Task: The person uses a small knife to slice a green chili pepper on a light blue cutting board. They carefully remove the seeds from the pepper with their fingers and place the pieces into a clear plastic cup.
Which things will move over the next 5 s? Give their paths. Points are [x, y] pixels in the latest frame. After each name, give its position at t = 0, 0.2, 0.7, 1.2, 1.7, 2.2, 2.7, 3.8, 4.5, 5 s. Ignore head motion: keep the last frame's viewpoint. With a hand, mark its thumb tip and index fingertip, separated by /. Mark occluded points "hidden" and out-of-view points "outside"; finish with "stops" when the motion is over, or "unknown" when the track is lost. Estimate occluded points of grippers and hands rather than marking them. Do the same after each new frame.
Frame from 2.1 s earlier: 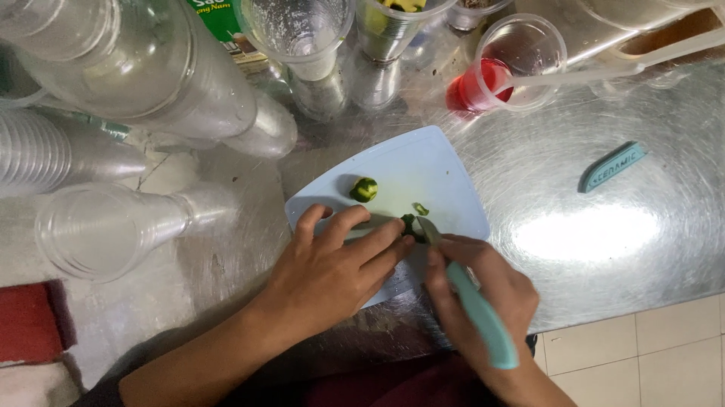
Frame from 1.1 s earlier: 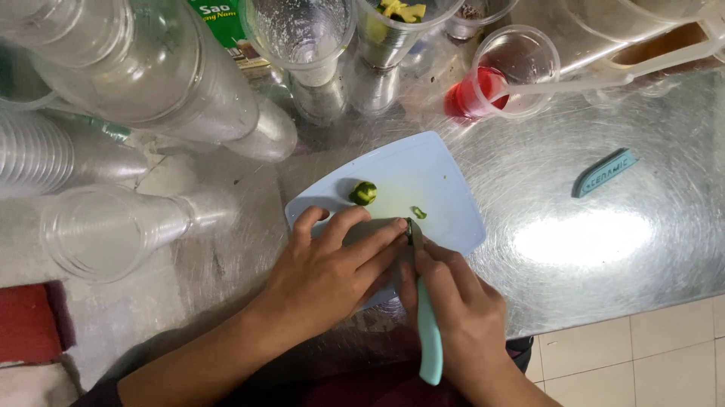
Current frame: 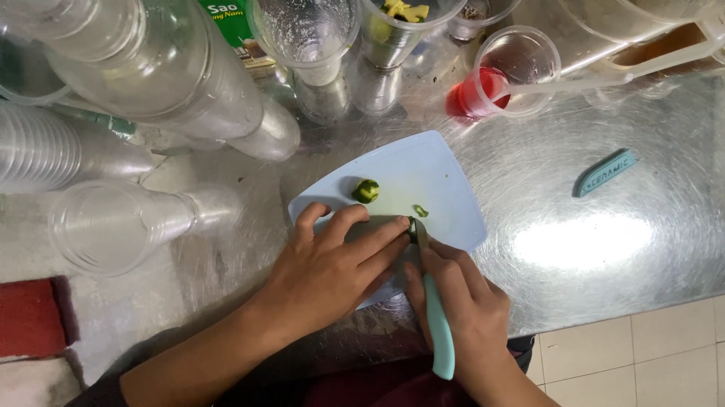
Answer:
small knife with teal handle: [433, 298] [437, 300] [462, 300] [447, 297] [429, 300] [416, 303] [418, 308] [432, 303] [427, 307] [501, 290]
right hand: [415, 264]/[425, 258] [416, 268]/[422, 256] [436, 277]/[438, 265] [425, 262]/[431, 256] [413, 263]/[418, 260] [410, 262]/[412, 267] [407, 270]/[413, 272] [414, 265]/[422, 266] [406, 263]/[419, 271] [470, 262]/[482, 257]

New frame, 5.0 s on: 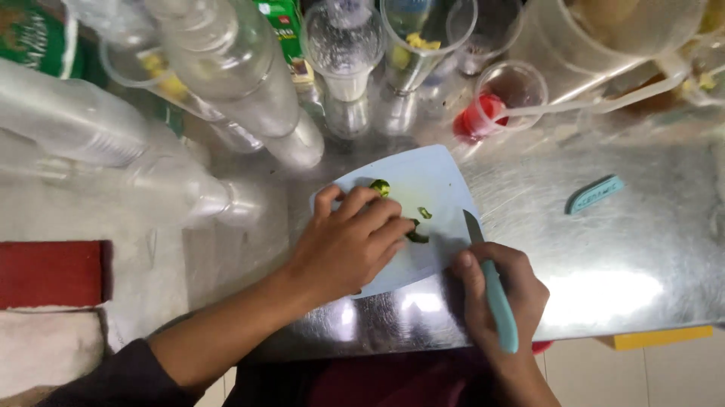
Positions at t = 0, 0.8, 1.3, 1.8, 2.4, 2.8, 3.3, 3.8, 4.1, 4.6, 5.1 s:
small knife with teal handle: [492, 282] [482, 262] [420, 168] [407, 163] [412, 163] [408, 161] [417, 166] [424, 161] [415, 159] [411, 167] [410, 161]
curved green pepper piece: [416, 232] [450, 272] [383, 194] [379, 183] [393, 196] [394, 203] [398, 206] [395, 195] [391, 195] [395, 190] [387, 188]
left hand: [399, 236]/[404, 229] [456, 291]/[453, 266] [382, 191]/[356, 144] [378, 196]/[366, 151] [385, 206]/[362, 172] [387, 209]/[368, 194] [394, 213]/[375, 203] [390, 202]/[367, 170] [380, 195]/[363, 170] [384, 194]/[366, 171] [377, 192]/[361, 166]
right hand: [465, 254]/[476, 252] [465, 276]/[457, 253] [388, 192]/[392, 187] [383, 197]/[388, 189] [395, 196]/[396, 200] [397, 202]/[397, 209] [398, 197]/[400, 203] [402, 192]/[402, 196] [402, 191]/[395, 190] [399, 204]/[398, 202] [395, 196]/[389, 189]

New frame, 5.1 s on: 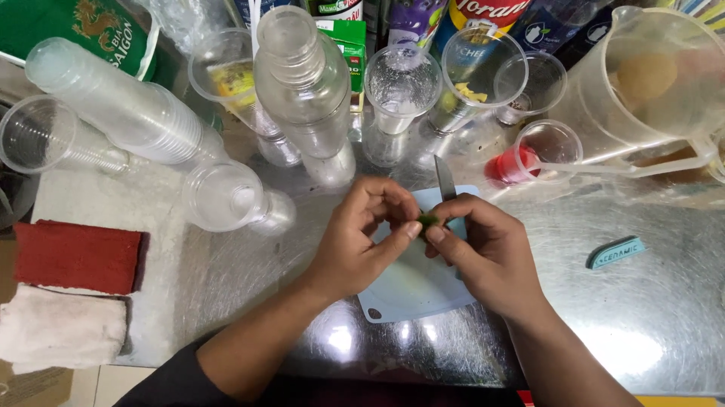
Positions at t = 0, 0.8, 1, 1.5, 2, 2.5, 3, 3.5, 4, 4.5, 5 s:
small knife with teal handle: [451, 201] [458, 207] [449, 216] [440, 225] [436, 226] [434, 227] [436, 230] [435, 233] [433, 231] [434, 232] [437, 228]
curved green pepper piece: [427, 223] [421, 220] [426, 230] [428, 235] [426, 235] [425, 237] [429, 238] [428, 240] [425, 240] [427, 240] [433, 234]
left hand: [418, 226]/[406, 200] [413, 220]/[417, 221] [416, 229]/[424, 227] [417, 234]/[423, 231] [414, 227]/[421, 231] [416, 229]/[421, 233] stops
right hand: [432, 232]/[427, 224] [461, 209]/[464, 184] [454, 214]/[451, 208] [449, 221]/[445, 215] [445, 221]/[441, 215] [442, 222]/[437, 218] [444, 222]/[444, 218] [442, 224]/[441, 220] [442, 223]/[440, 219] [437, 227]/[435, 223] [445, 221]/[443, 218]

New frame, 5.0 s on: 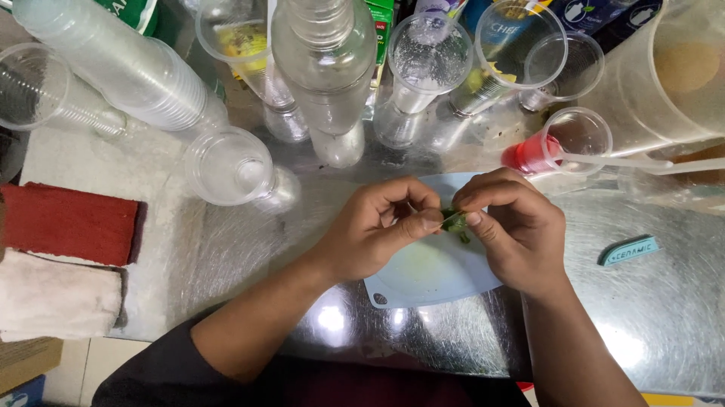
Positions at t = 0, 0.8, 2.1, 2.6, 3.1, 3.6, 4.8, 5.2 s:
curved green pepper piece: [453, 222] [440, 219] [440, 221] [439, 222] [438, 224] [438, 224] [447, 215] [445, 219]
left hand: [439, 221]/[439, 223] [430, 205]/[435, 217] [436, 210]/[435, 221] [436, 211]/[434, 222] [434, 210]/[434, 221] [434, 212]/[435, 223] [434, 218]/[431, 178] [435, 219]/[426, 179]

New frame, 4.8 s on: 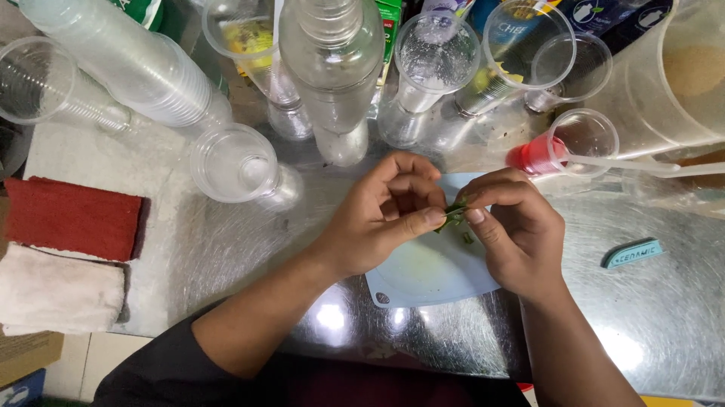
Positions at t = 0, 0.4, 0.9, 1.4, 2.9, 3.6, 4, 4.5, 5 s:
small knife with teal handle: [458, 210] [456, 212] [456, 216] [456, 217] [502, 233] hidden hidden [459, 260] [459, 260]
curved green pepper piece: [452, 215] [450, 219] [449, 219] [447, 217] [437, 207] [399, 224] [419, 232] [447, 201] [445, 203]
left hand: [440, 217]/[437, 177] [441, 218]/[432, 178] [441, 218]/[424, 186] [439, 215]/[419, 191] [428, 203]/[408, 181] [405, 171]/[396, 147] [419, 186]/[414, 165] [441, 213]/[435, 199] [440, 213]/[437, 203]
right hand: [472, 207]/[472, 203] [470, 209]/[467, 205] [467, 210]/[467, 206] [467, 210]/[467, 208] [496, 219]/[495, 211] [413, 243]/[409, 225] [418, 229]/[412, 216] [465, 211]/[463, 197] [459, 205]/[457, 198]

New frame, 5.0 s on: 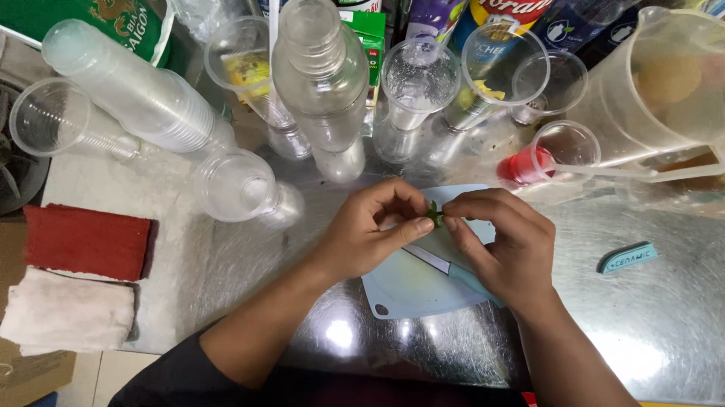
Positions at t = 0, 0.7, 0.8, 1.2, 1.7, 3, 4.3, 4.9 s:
curved green pepper piece: [434, 214] [433, 212] [434, 215] [437, 223] [439, 229] [447, 218] [443, 212] [442, 211]
left hand: [429, 223]/[427, 213] [428, 220]/[425, 210] [426, 222]/[428, 212] [429, 228]/[440, 220] [430, 230]/[438, 218] [441, 230]/[449, 230] [438, 216]/[444, 207] [437, 216]/[443, 209]
right hand: [446, 215]/[444, 208] [437, 223]/[435, 216] [440, 226]/[436, 219] [436, 235]/[433, 238] [439, 234]/[442, 236] [449, 220]/[455, 210] [440, 216]/[459, 200] [440, 219]/[466, 203]

